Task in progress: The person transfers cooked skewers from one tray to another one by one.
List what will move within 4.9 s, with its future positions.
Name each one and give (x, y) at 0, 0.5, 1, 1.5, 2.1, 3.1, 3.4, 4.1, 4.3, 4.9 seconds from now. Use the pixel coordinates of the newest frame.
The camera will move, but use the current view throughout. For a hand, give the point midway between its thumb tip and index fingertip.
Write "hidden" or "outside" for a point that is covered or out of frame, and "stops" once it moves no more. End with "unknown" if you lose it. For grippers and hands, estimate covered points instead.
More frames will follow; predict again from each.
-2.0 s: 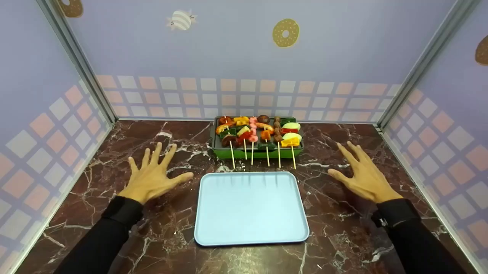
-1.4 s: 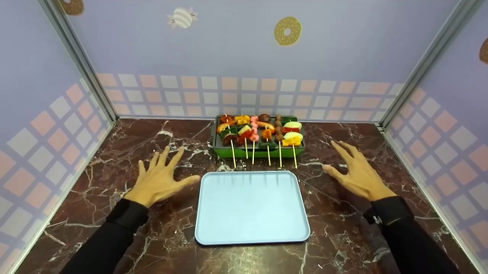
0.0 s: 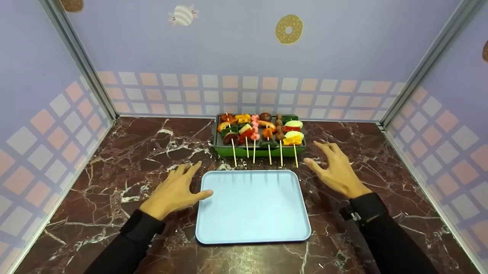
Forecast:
onion and bell pepper skewer: (294, 135) (294, 135) (294, 135) (294, 135) (293, 135) (293, 136) (293, 135) (285, 132) (281, 132) (263, 139)
left hand: (203, 173) (206, 175) (206, 176) (202, 179) stops
right hand: (308, 149) (299, 148) (293, 150) (291, 151) (292, 151) (292, 152) (292, 152) (283, 153) (279, 154) (265, 164)

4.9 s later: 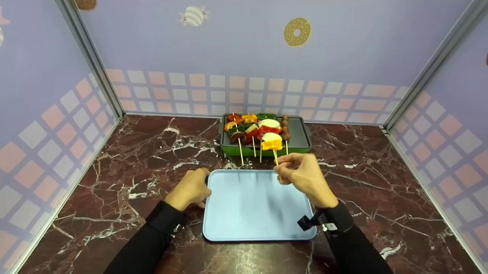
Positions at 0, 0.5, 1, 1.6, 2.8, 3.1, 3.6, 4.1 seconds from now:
onion and bell pepper skewer: (271, 139) (252, 150) (239, 162) (232, 177) (224, 201) stops
right hand: (273, 163) (257, 176) (246, 190) (240, 203) (224, 231) (218, 234) (215, 234) (219, 231)

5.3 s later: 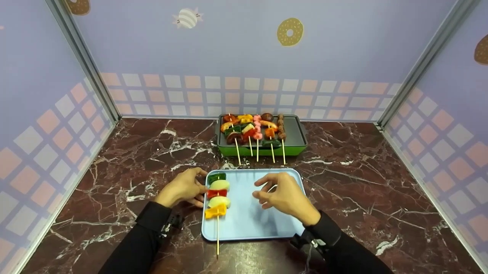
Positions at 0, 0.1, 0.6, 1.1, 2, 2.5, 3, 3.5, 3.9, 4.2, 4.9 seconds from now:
right hand: (251, 187) (254, 184) (268, 172) (280, 161) (283, 148) (280, 147) (279, 146) (281, 146) (282, 145) stops

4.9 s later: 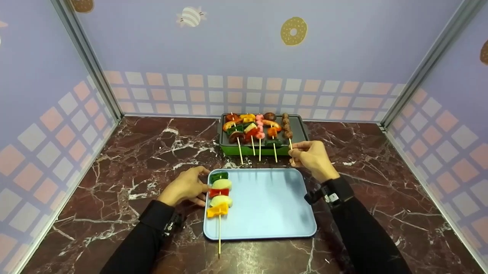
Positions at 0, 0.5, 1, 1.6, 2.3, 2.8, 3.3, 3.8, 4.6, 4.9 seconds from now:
brown meatball skewer: (288, 135) (286, 137) (280, 143) (272, 153) (260, 163) (252, 171) (247, 182) (245, 192) (242, 203) (241, 204)
right hand: (287, 147) (283, 152) (279, 161) (273, 171) (261, 184) (255, 192) (251, 202) (250, 213) (243, 225) (241, 227)

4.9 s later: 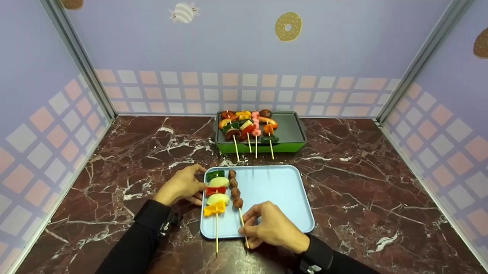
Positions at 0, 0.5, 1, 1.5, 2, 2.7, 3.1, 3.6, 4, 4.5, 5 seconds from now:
right hand: (238, 225) (235, 226) (245, 207) (265, 176) (274, 153) (270, 145) (267, 145) stops

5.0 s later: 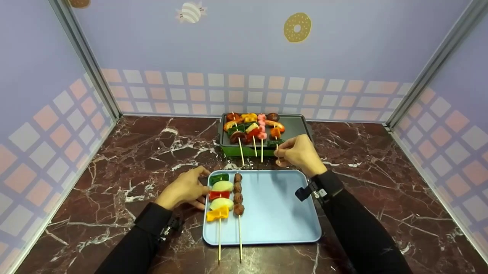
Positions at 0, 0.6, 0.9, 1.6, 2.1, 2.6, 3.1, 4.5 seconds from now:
mushroom, shrimp, pepper and cucumber skewer: (275, 132) (276, 132) (276, 132) (279, 133) (281, 140) (281, 149) (283, 160) (276, 189)
right hand: (273, 150) (273, 150) (274, 150) (276, 154) (279, 163) (281, 174) (285, 187) (281, 216)

